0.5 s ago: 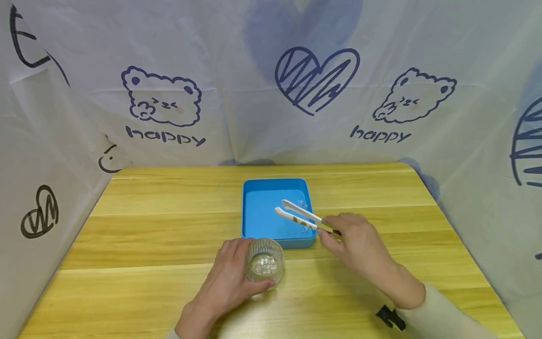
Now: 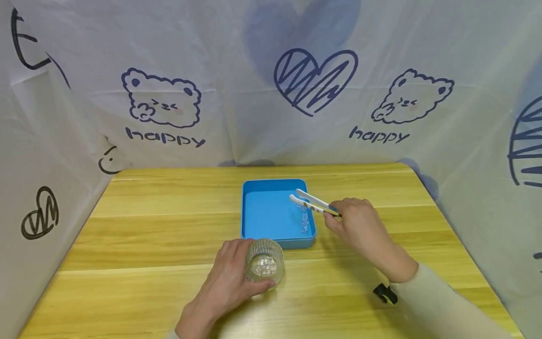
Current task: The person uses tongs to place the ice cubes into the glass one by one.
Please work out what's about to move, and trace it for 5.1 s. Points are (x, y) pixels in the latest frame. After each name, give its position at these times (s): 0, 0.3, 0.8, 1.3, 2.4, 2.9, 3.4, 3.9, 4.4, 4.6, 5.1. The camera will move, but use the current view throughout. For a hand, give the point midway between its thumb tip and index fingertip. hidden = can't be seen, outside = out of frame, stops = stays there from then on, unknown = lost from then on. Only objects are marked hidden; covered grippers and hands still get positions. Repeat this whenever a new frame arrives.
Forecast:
white-tipped tongs with gold handle: (317, 205) (315, 202) (310, 201) (304, 203) (299, 203) (300, 213) (304, 207) (305, 212) stops
right hand: (324, 212) (324, 211) (320, 211) (315, 212) (307, 212) (310, 219) (315, 217) (317, 222) stops

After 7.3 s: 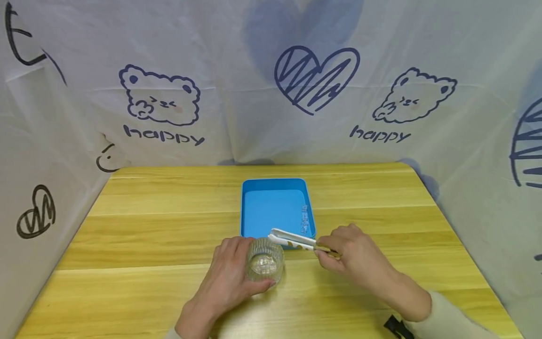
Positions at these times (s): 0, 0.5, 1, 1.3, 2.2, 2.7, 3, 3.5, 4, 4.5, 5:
white-tipped tongs with gold handle: (303, 243) (292, 258) (291, 255) (296, 246) (315, 214) (316, 217) (310, 222) (303, 225) (306, 206) (302, 210) (304, 218)
clear ice cube: (274, 234) (260, 252) hidden hidden hidden hidden hidden hidden hidden hidden hidden
right hand: (312, 245) (301, 258) (300, 257) (305, 248) (325, 220) (330, 222) (324, 224) (319, 223) (319, 213) (315, 216) (318, 224)

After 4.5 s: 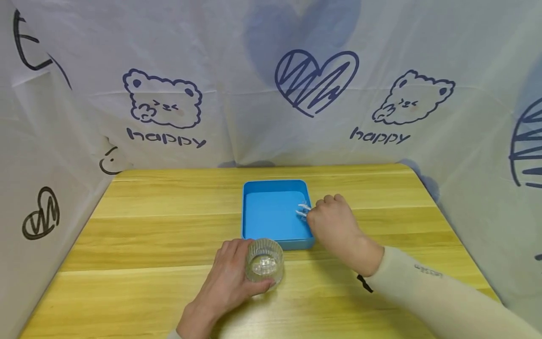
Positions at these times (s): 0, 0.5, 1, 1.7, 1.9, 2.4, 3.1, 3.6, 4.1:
white-tipped tongs with gold handle: (303, 211) (305, 219) (305, 221) (304, 225) (306, 228) (308, 229) (308, 229) (309, 227) (311, 224)
right hand: (316, 217) (319, 224) (319, 227) (318, 229) (321, 232) stops

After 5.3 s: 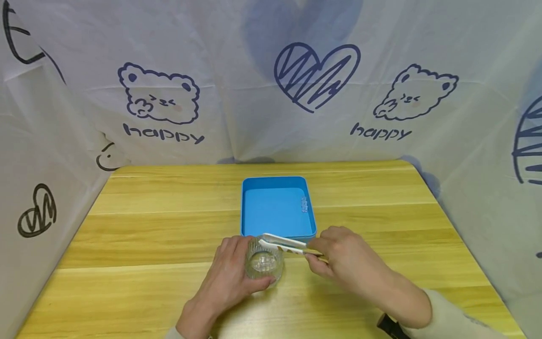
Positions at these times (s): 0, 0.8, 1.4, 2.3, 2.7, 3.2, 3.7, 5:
white-tipped tongs with gold handle: (293, 246) (288, 252) (299, 230) (310, 211) (309, 210) (302, 206) (302, 192) (308, 211)
right hand: (304, 249) (298, 253) (309, 236) (323, 220) (323, 219) (312, 214) (312, 199) (322, 218)

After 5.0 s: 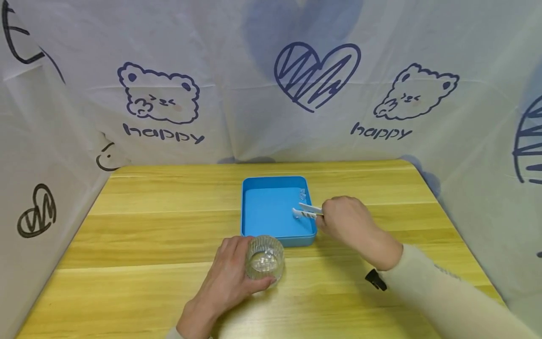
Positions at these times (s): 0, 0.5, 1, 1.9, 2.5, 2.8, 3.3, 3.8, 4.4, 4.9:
white-tipped tongs with gold handle: (308, 211) (308, 214) (304, 215) (306, 219) (306, 221) (306, 220) (307, 217) (309, 218) (302, 241) (294, 259)
clear ice cube: (298, 213) (297, 215) (296, 215) (293, 215) (290, 214) (289, 213) (286, 206) (285, 205) (272, 227) (261, 248)
right hand: (323, 218) (320, 222) (318, 224) (319, 227) (317, 229) (316, 227) (316, 224) (317, 224) (312, 244) (302, 259)

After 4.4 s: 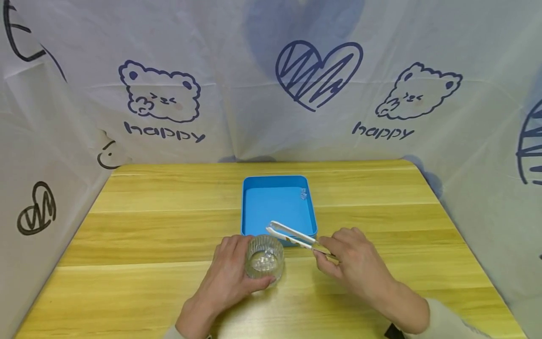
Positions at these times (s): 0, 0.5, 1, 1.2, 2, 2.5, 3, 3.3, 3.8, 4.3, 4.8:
white-tipped tongs with gold handle: (302, 241) (294, 259) (291, 256) (293, 253) (304, 224) (310, 202) (303, 193) (301, 190) (298, 195) (302, 202) (301, 211)
clear ice cube: (272, 227) (261, 247) hidden hidden hidden hidden hidden hidden hidden hidden hidden
clear ice cube: (303, 196) (303, 196) (303, 196) (303, 196) (303, 196) (303, 196) (303, 196) (303, 196) (298, 197) (296, 205) (295, 213)
right hand: (312, 244) (302, 259) (300, 257) (302, 255) (314, 229) (321, 213) (316, 201) (312, 199) (306, 199) (311, 208) (311, 215)

